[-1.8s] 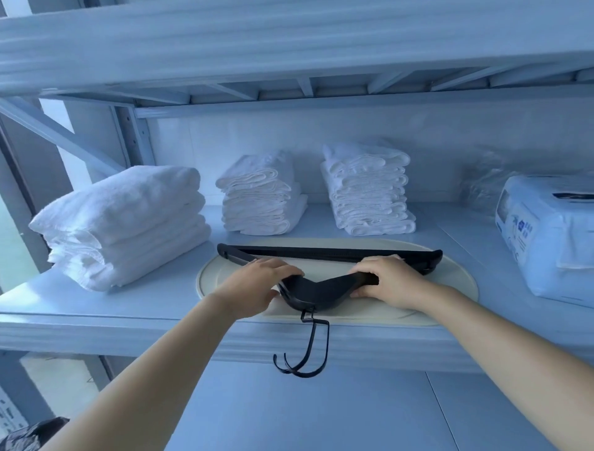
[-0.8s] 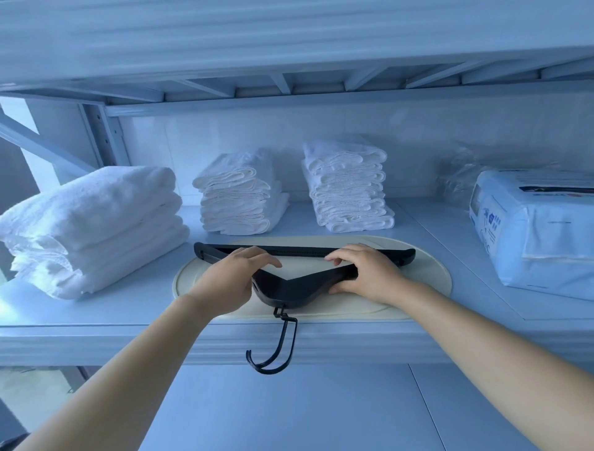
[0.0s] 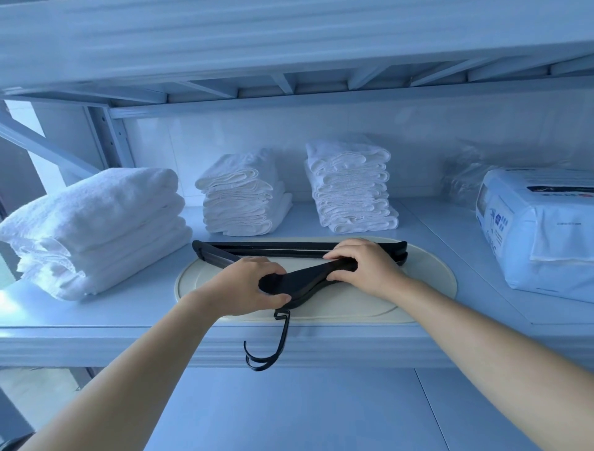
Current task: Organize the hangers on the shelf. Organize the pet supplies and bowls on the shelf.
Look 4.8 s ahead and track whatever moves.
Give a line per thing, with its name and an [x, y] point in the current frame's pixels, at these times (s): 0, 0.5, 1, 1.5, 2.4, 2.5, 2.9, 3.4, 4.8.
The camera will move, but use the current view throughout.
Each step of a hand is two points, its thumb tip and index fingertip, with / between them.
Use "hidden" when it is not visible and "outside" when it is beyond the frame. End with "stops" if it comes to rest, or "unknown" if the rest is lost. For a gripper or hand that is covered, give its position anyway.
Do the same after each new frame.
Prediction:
stack of black hangers: [295, 281] [298, 275] [294, 277] [292, 277] [281, 268] stops
blue pack of pet training pads: [543, 230] [543, 230] [543, 230] [543, 230] [543, 230] [543, 230] [543, 230] outside outside
left hand: [289, 297]/[287, 274] [291, 291]/[292, 273] [267, 294]/[280, 266] [263, 291]/[280, 267] [335, 251]/[349, 240] [361, 249]/[376, 238] [514, 251]/[534, 236] outside outside
right hand: [326, 277]/[323, 258] [325, 280]/[323, 255] [333, 276]/[324, 262] [331, 270]/[323, 257] [394, 261]/[386, 244] [418, 258]/[410, 239] [562, 250]/[551, 232] outside outside

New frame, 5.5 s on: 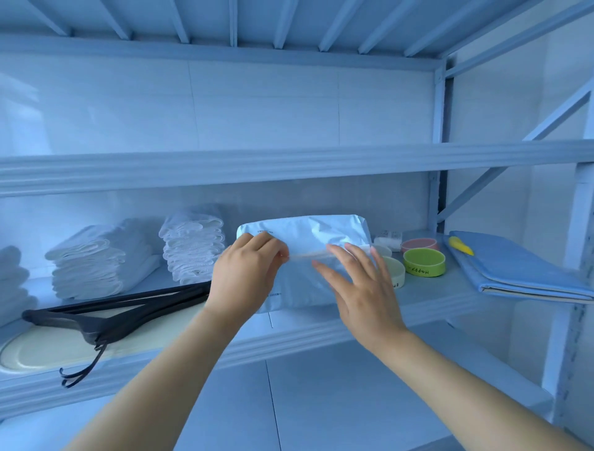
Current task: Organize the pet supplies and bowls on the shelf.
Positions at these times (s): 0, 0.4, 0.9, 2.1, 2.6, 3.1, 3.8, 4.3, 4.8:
blue pack of pet training pads: [302, 260] [296, 248] [295, 244] [284, 245] [282, 247] [280, 242] [267, 240] stops
left hand: [277, 254]/[279, 258] [276, 224]/[279, 216] [280, 251]/[287, 223] [274, 248]/[277, 209] [281, 279]/[286, 246] [286, 287]/[293, 251] [316, 286]/[317, 272] [377, 265]/[372, 254] [372, 245]/[369, 233]
right hand: [344, 285]/[322, 262] [315, 272]/[303, 242] [314, 242]/[309, 221] [317, 242]/[303, 212] [309, 264]/[300, 237] [311, 274]/[300, 252] [332, 285]/[332, 269] [383, 264]/[380, 251] [384, 240]/[380, 229]

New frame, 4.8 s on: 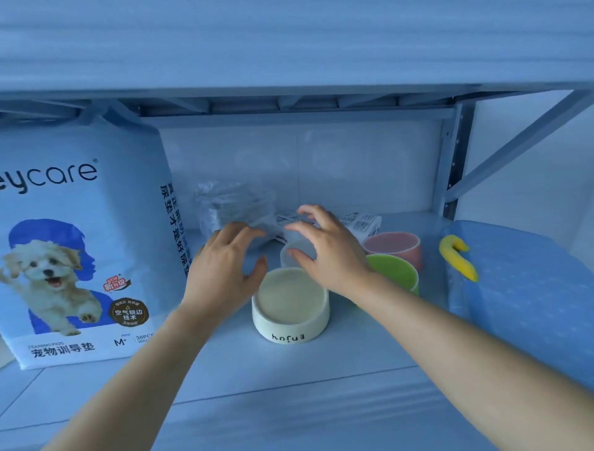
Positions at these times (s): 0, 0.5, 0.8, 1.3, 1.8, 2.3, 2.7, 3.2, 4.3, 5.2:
clear plastic bag of supplies: [236, 210] [236, 210] [236, 210] [246, 211] [240, 216] [237, 217] [230, 218] stops
white wipes pack: [290, 224] [290, 224] [290, 224] [290, 224] [290, 224] [290, 224] [290, 224] [290, 224] [302, 225] [309, 209]
left hand: [262, 257]/[261, 233] [258, 205]/[257, 194] [251, 211]/[248, 197] [249, 228]/[245, 201] [234, 230]/[234, 205] [236, 222]/[241, 205] [223, 231]/[229, 205] [300, 217]/[305, 199] [287, 208]/[293, 209] [302, 202]/[298, 182]
right hand: [290, 249]/[289, 226] [279, 213]/[279, 199] [276, 212]/[273, 201] [275, 213]/[269, 199] [264, 211]/[255, 203] [267, 208]/[257, 199] [298, 204]/[291, 194] [333, 214]/[329, 206] [312, 231]/[303, 214] [321, 185]/[316, 189]

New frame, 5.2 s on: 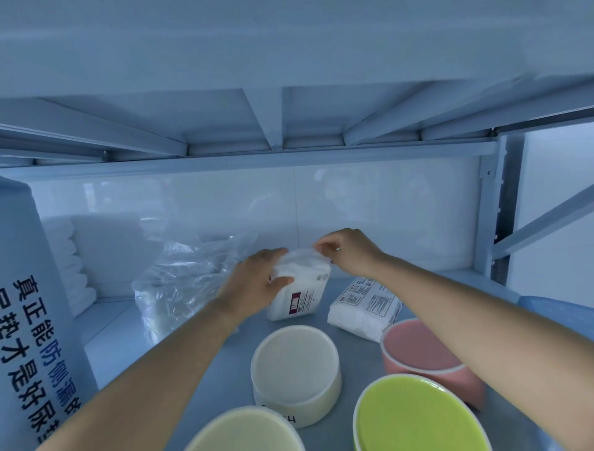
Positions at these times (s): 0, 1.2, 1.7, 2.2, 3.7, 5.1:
white wipes pack: [300, 285] [292, 298] [294, 298] [289, 293] stops
white wipes pack: [366, 307] [364, 314] [359, 307] [359, 305] [337, 284] [350, 299]
left hand: [291, 273]/[287, 243] [275, 312]/[291, 301] [301, 298]/[308, 283] [331, 324]/[332, 279] [314, 298]/[320, 272] [281, 351]/[281, 335]
right hand: [320, 247]/[314, 251] [341, 319]/[342, 293] [353, 321]/[344, 293] [350, 289]/[349, 293] [340, 296]/[333, 251] [311, 355]/[305, 336]

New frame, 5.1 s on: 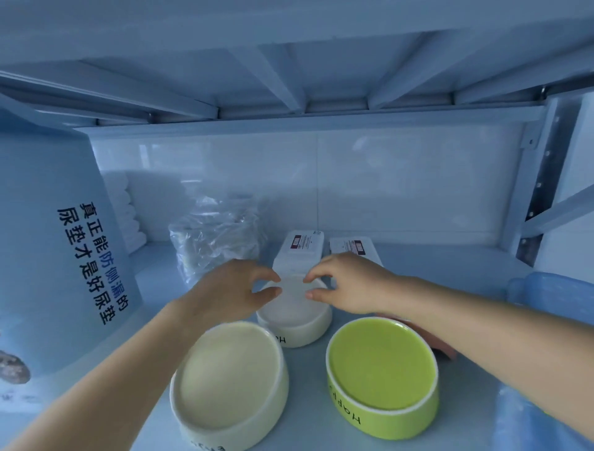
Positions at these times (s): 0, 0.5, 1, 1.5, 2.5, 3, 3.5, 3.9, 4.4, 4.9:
cream Enjoy pet bowl: [229, 386] [229, 386] [212, 398] [205, 403] [191, 376] [182, 372] [173, 415] [198, 386] [203, 394] [197, 402]
left hand: [279, 287]/[282, 277] [240, 349]/[255, 337] outside/[221, 387] outside/[210, 397] [166, 440]/[182, 370] [161, 427]/[172, 355] [144, 364]/[164, 329] [156, 348]/[185, 307] [135, 376]/[187, 331] [161, 360]/[182, 344]
right hand: [302, 293]/[301, 279] [257, 355]/[258, 327] [225, 408]/[221, 374] [209, 423]/[226, 381] [214, 416]/[214, 357] [205, 406]/[212, 347] [207, 364]/[207, 331] [225, 373]/[228, 327] [227, 390]/[225, 352] [225, 393]/[225, 369]

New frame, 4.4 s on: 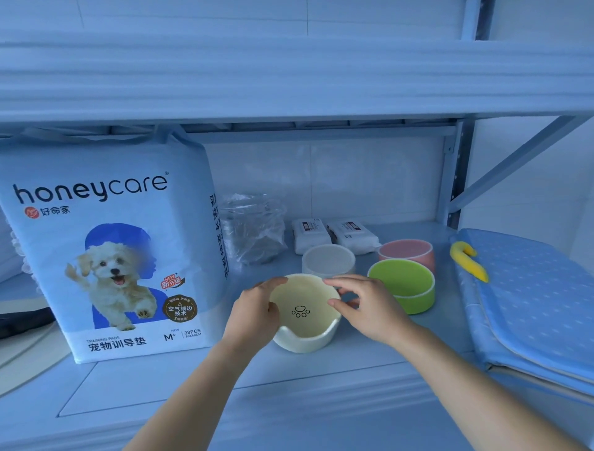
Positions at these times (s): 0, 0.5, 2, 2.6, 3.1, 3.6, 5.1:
cream Enjoy pet bowl: [303, 313] [299, 320] [294, 321] stops
left hand: [262, 306]/[287, 275] [279, 292]/[286, 283] [311, 284]/[314, 252] [313, 251]/[313, 233] [307, 237]/[320, 231] [292, 241]/[301, 239] [325, 264]/[324, 252]
right hand: [329, 299]/[322, 279] [327, 302]/[321, 291] [330, 275]/[321, 251] [334, 243]/[329, 236] [337, 245]/[332, 242] [334, 265]/[324, 248] [356, 270]/[349, 257]

